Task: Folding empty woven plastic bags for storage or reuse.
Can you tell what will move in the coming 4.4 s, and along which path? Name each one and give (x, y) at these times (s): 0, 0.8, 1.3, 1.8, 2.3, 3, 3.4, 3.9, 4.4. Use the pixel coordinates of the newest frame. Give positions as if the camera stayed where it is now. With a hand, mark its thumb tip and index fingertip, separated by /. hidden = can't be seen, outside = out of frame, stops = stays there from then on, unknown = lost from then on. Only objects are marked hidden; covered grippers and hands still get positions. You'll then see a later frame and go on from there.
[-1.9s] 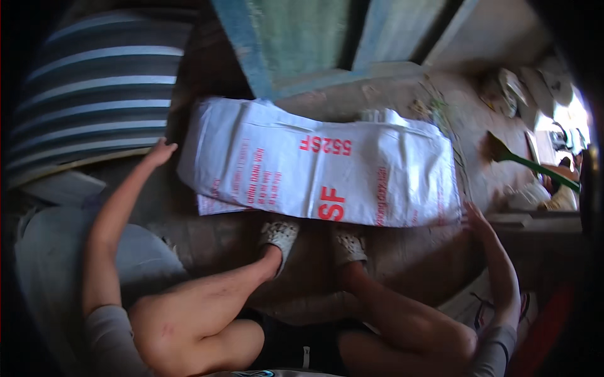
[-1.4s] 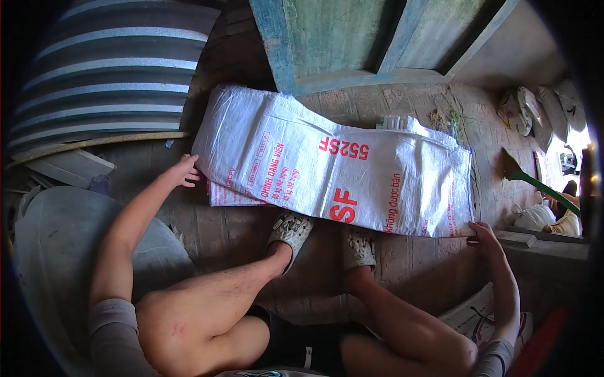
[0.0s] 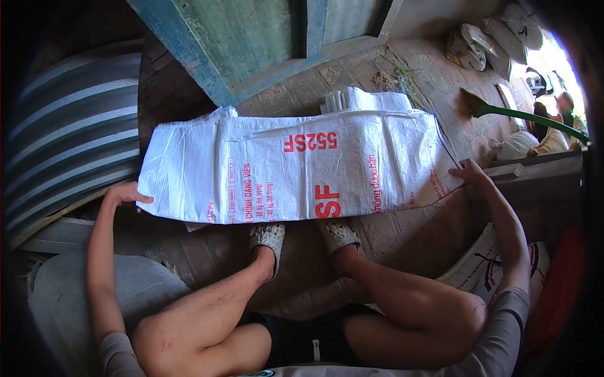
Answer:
white woven sack with red print: (302, 170) (295, 171) (300, 169) (300, 169) (281, 165) (297, 171) (303, 162) (301, 159) (294, 159)
left hand: (152, 202)/(152, 197) (207, 196)/(197, 193) (267, 205)/(255, 200) (247, 210)/(262, 195) (276, 189)/(285, 176) (317, 160)/(301, 134) (291, 98)/(287, 76) (275, 129)/(280, 117) (230, 150)/(224, 135)
right hand: (450, 172)/(455, 172) (447, 169)/(452, 169) (446, 171)/(449, 172) (441, 158)/(435, 145) (320, 206)/(317, 196) (350, 281)/(344, 277) (350, 236)/(336, 218) (374, 219)/(372, 198) (367, 180)/(365, 160)

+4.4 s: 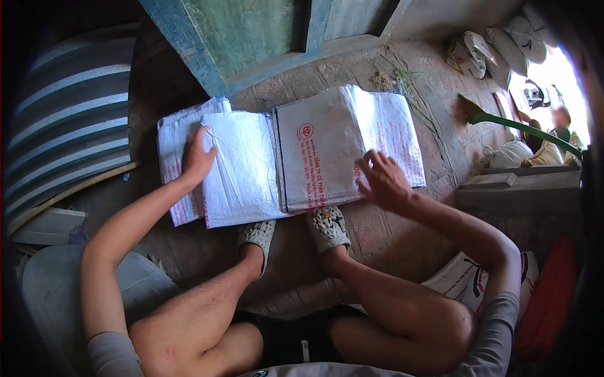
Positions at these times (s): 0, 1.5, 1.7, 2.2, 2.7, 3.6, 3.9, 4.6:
white woven sack with red print: (283, 160) (279, 177) (278, 176) (267, 187) (264, 191) (282, 132) (288, 152) (291, 120)
left hand: (216, 148)/(210, 132) (215, 172)/(216, 176) (226, 164)/(230, 163) (250, 180)/(252, 178) (256, 191)/(248, 182) (229, 168)/(229, 149) (240, 163)/(242, 141) (246, 126)/(247, 116)
right hand: (359, 185)/(357, 164) (351, 174)/(354, 164) (340, 178)/(336, 154) (292, 241)/(273, 195) (279, 236)/(265, 193) (330, 150)/(326, 131) (329, 169)/(328, 151) (348, 118)/(346, 118)

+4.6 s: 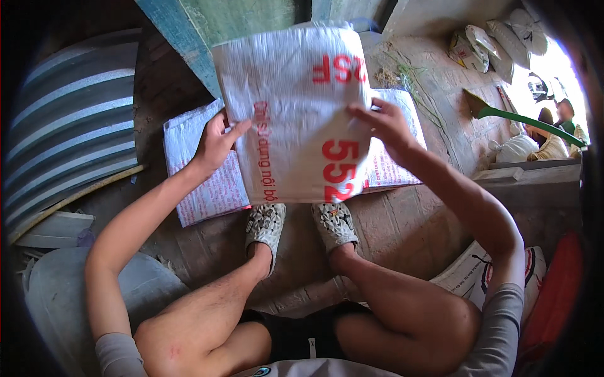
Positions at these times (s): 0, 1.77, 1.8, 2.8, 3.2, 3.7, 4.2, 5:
white woven sack with red print: (294, 118) (400, 140) (396, 140) (385, 134) stops
white woven sack with red print: (200, 165) (200, 165) (200, 165) (200, 165) (200, 165) (200, 165) (137, 337) (163, 273)
left hand: (250, 125)/(251, 115) (353, 158)/(338, 133) (348, 162)/(335, 138) (348, 175)/(339, 149) (295, 179)/(301, 160) (196, 208)/(203, 193) outside/(238, 357) (156, 289)/(154, 280)
right hand: (351, 114)/(349, 115) (432, 175)/(430, 161) (429, 174)/(428, 161) (406, 144)/(407, 132) (413, 143)/(417, 137) (468, 144)/(461, 131) unknown

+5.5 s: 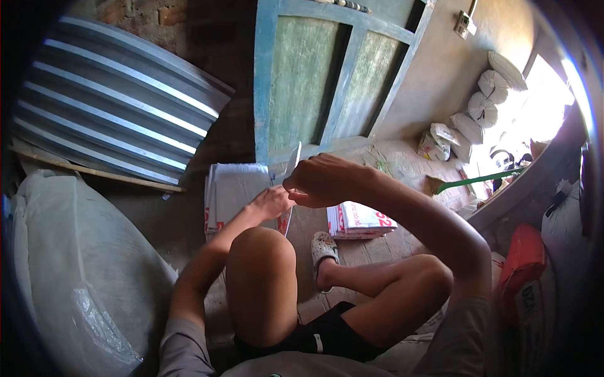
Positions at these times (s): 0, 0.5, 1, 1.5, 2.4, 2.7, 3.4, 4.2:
white woven sack with red print: (283, 188) (297, 190) (290, 182) (295, 187) (283, 189) (287, 183) (309, 171) (311, 173)
left hand: (286, 203)/(290, 203) (306, 168)/(318, 171) (273, 158)/(279, 158) (278, 159)/(276, 162) (251, 163)/(245, 157) (230, 168)/(230, 162) (173, 158)/(166, 154) (189, 134)/(183, 133)
right hand: (296, 193)/(303, 188) (328, 225)/(323, 223) (303, 177)/(299, 176) (293, 175)/(283, 168) (281, 171)/(280, 170) (304, 156)/(303, 158) (407, 147)/(406, 146) (418, 137)/(419, 138)

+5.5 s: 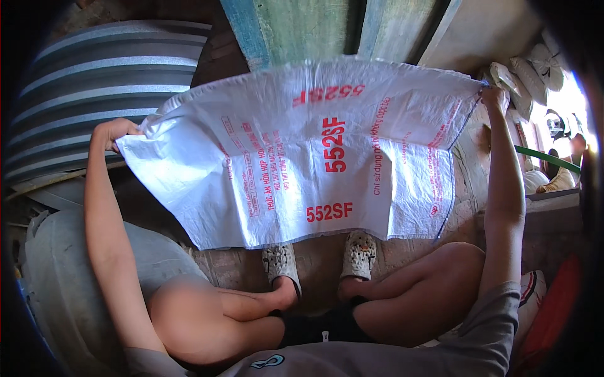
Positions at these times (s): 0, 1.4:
white woven sack with red print: (307, 156) (324, 162)
left hand: (140, 134)/(140, 141) (130, 143)/(131, 142)

